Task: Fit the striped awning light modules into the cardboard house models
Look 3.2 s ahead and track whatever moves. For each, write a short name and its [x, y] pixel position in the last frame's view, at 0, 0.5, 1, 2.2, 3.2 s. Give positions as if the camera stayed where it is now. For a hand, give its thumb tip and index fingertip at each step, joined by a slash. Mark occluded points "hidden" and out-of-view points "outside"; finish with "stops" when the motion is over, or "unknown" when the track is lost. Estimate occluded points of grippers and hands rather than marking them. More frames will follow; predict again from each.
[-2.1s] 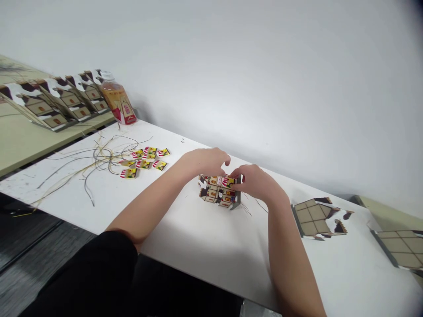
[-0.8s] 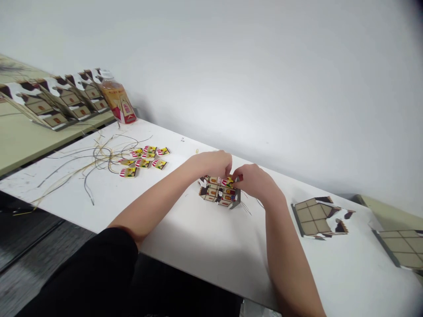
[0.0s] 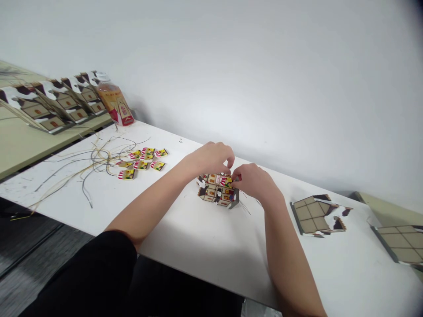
cardboard house model: [217, 189] [219, 191] [218, 192] [220, 186] [267, 142]
left hand: [229, 172]/[228, 169] [225, 183]/[224, 179] [225, 184]/[223, 180] [214, 169]/[211, 157] [253, 176]/[256, 124]
right hand: [239, 184]/[235, 184] [236, 185]/[235, 185] [238, 185]/[235, 186] [226, 201]/[232, 183] [263, 180]/[278, 123]

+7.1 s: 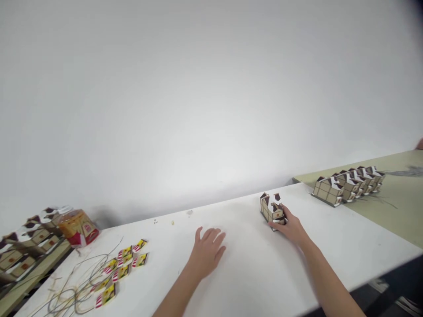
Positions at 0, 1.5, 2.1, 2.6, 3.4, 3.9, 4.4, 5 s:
striped awning light module: hidden [122, 266] [123, 260] [162, 210] [217, 187] [233, 185] [234, 189] [234, 190]

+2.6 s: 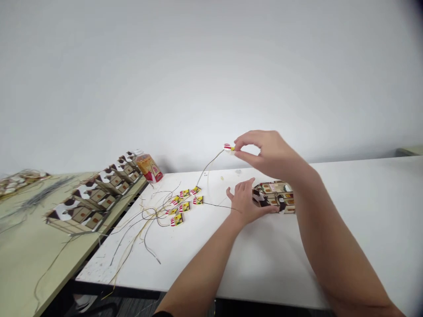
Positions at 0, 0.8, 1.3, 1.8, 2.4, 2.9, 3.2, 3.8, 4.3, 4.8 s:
cardboard house model: [274, 197] [277, 194] [276, 194] [276, 194] [276, 193] [276, 193] [276, 193] [277, 193] [273, 191] [265, 183]
striped awning light module: [229, 148] [326, 119] [352, 120] [354, 126] [348, 130] [334, 133] [336, 140] [340, 121] [339, 114] [328, 128]
left hand: [281, 210]/[256, 179] [274, 201]/[262, 184] [274, 200]/[261, 183] [274, 200]/[262, 183] [273, 200]/[262, 183] [273, 200]/[262, 183] [274, 200]/[261, 183] [277, 207]/[259, 178] [276, 202]/[253, 171] [266, 190]/[241, 167]
right hand: [238, 151]/[237, 155] [330, 124]/[330, 128] [354, 124]/[352, 126] [357, 130]/[357, 132] [349, 132]/[351, 134] [335, 135]/[337, 137] [339, 139]/[343, 137] [339, 126]/[347, 109] [336, 123]/[347, 100] [328, 133]/[333, 110]

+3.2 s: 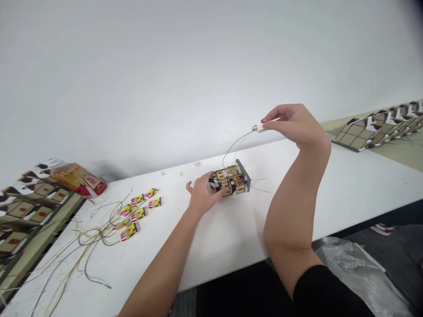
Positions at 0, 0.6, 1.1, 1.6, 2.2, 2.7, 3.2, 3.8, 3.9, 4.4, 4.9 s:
cardboard house model: [229, 180] [229, 180] [224, 179] [216, 174] [222, 177] [218, 172] stops
striped awning light module: [258, 128] [256, 111] [251, 105] [244, 118] [238, 124] [226, 145] [220, 155] [219, 155] [219, 155] [220, 156] [222, 158]
left hand: [227, 188]/[215, 174] [230, 193]/[213, 169] [227, 189]/[205, 164] [217, 180]/[192, 162] [221, 186]/[198, 163] [216, 181]/[193, 162] [215, 181]/[194, 163] [214, 181]/[193, 163] [215, 182]/[195, 163] [218, 184]/[196, 163] [219, 185]/[197, 163]
right hand: [263, 126]/[265, 124] [258, 115]/[262, 100] [254, 113]/[258, 92] [249, 122]/[249, 102] [242, 127]/[239, 112] [231, 147]/[224, 133] [225, 156]/[218, 143] [227, 159]/[220, 146] [228, 159]/[221, 146] [230, 160]/[219, 146] [232, 161]/[219, 150]

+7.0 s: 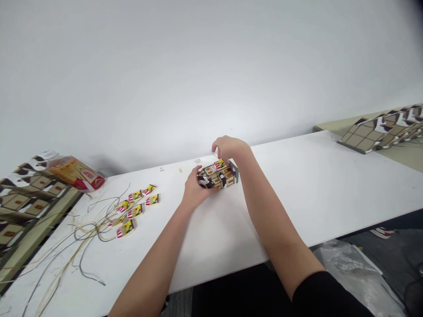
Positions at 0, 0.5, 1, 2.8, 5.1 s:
cardboard house model: [217, 175] [217, 175] [216, 177] [215, 177] outside
left hand: [218, 188]/[202, 166] [219, 188]/[202, 166] [219, 188]/[202, 167] [219, 189]/[203, 167] outside
right hand: [230, 162]/[214, 151] [227, 162]/[214, 153] [220, 168]/[216, 155] [219, 167]/[215, 157] unknown

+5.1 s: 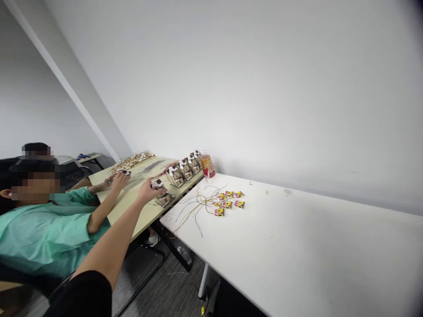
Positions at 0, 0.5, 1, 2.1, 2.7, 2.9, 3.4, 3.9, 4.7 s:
cardboard house model: [161, 191] [168, 186] [180, 182] hidden hidden hidden hidden hidden hidden
left hand: [164, 189]/[154, 178] [169, 179]/[162, 177] [224, 191]/[207, 175] [322, 220]/[323, 202] [330, 226]/[331, 211] [325, 227]/[328, 211] [331, 227]/[331, 212] [328, 230]/[328, 213] [325, 230]/[327, 212]

